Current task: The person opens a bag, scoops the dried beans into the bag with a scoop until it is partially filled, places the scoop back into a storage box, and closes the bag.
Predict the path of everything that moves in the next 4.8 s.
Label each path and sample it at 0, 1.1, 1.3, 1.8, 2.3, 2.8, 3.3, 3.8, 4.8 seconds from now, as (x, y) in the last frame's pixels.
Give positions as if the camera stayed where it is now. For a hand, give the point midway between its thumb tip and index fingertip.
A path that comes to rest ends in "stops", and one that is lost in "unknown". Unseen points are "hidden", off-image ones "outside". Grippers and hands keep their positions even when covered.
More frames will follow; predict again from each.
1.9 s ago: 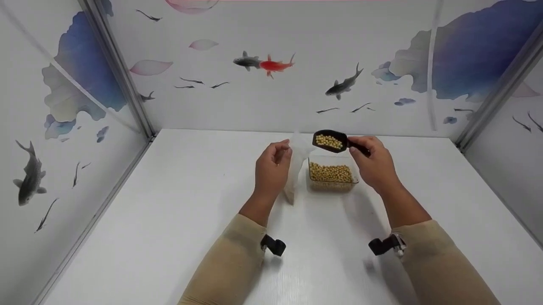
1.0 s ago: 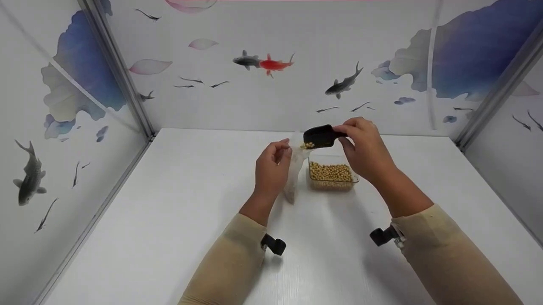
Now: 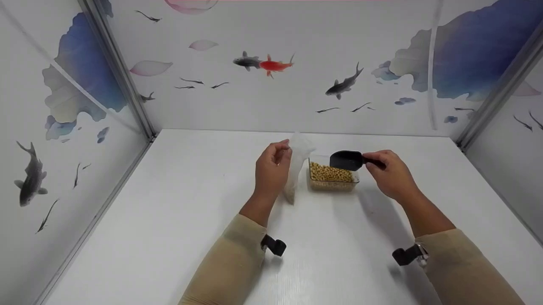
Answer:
black plastic scoop: (349, 160) (343, 174) (341, 174) (337, 174) (335, 173) (334, 173) (334, 170) (341, 159) (328, 142)
right hand: (368, 161) (357, 174) (355, 174) (349, 174) (346, 174) (345, 172) (350, 170) (357, 163) (348, 143)

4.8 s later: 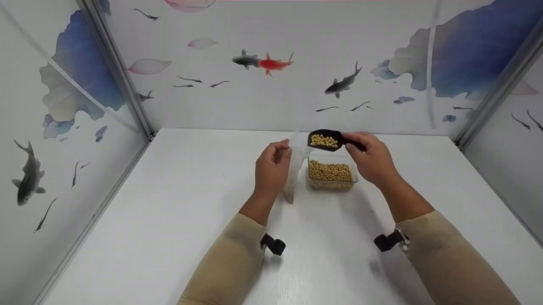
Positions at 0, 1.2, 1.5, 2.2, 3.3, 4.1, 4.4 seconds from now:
black plastic scoop: (327, 141) (328, 137) (338, 139) (344, 159) (332, 168) (329, 167) (329, 165)
right hand: (347, 142) (347, 137) (356, 139) (360, 157) (344, 167) (342, 166) (347, 164)

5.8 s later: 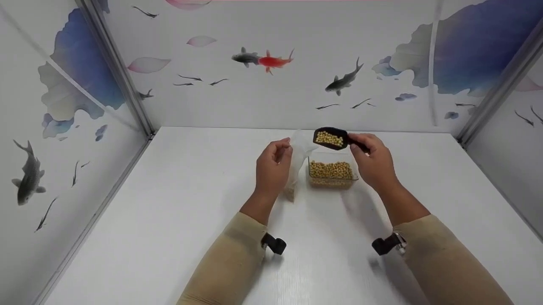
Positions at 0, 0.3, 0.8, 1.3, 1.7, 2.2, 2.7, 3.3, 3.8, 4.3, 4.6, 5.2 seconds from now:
black plastic scoop: (333, 139) (325, 136) (323, 133) (327, 135) (344, 143) (347, 168) (343, 170) (336, 171) (333, 171) (332, 170) (331, 170) (340, 160)
right hand: (353, 141) (344, 137) (342, 133) (346, 136) (364, 144) (364, 168) (358, 169) (348, 169) (343, 170) (343, 169) (345, 168) (357, 162)

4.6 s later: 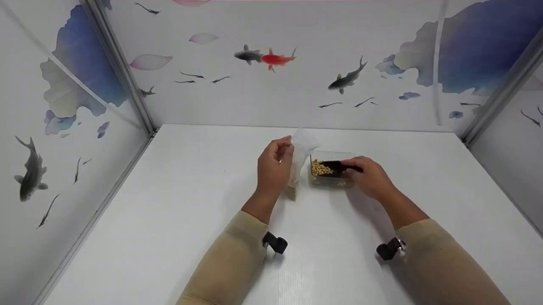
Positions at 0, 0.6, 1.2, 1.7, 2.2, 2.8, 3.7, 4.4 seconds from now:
black plastic scoop: (333, 169) (343, 159) (344, 146) (328, 137) (324, 132) (340, 133) (345, 159) (344, 162)
right hand: (348, 167) (360, 161) (363, 149) (348, 136) (344, 130) (357, 132) (360, 157) (357, 158)

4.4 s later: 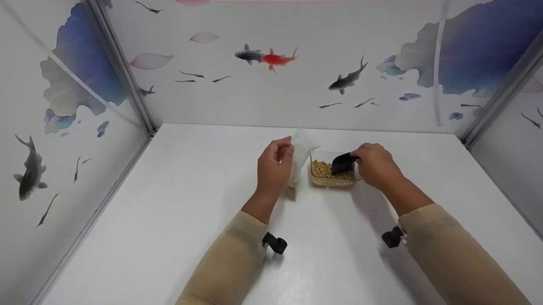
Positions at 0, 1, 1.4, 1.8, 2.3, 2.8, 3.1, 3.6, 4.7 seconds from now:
black plastic scoop: (344, 163) (332, 165) (331, 166) (334, 161) (342, 155) (345, 142) (337, 138) (326, 134) (349, 148)
right hand: (357, 159) (343, 163) (346, 164) (352, 161) (359, 158) (363, 145) (357, 139) (345, 133) (367, 149)

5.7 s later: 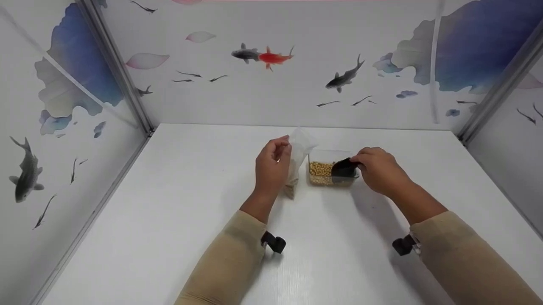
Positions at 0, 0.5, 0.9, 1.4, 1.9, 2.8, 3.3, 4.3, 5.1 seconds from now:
black plastic scoop: (344, 168) (340, 169) (334, 169) (330, 169) (334, 164) (336, 131) (326, 130) (344, 150) (341, 161)
right hand: (358, 164) (352, 165) (345, 168) (342, 168) (352, 163) (356, 133) (345, 129) (361, 148) (355, 156)

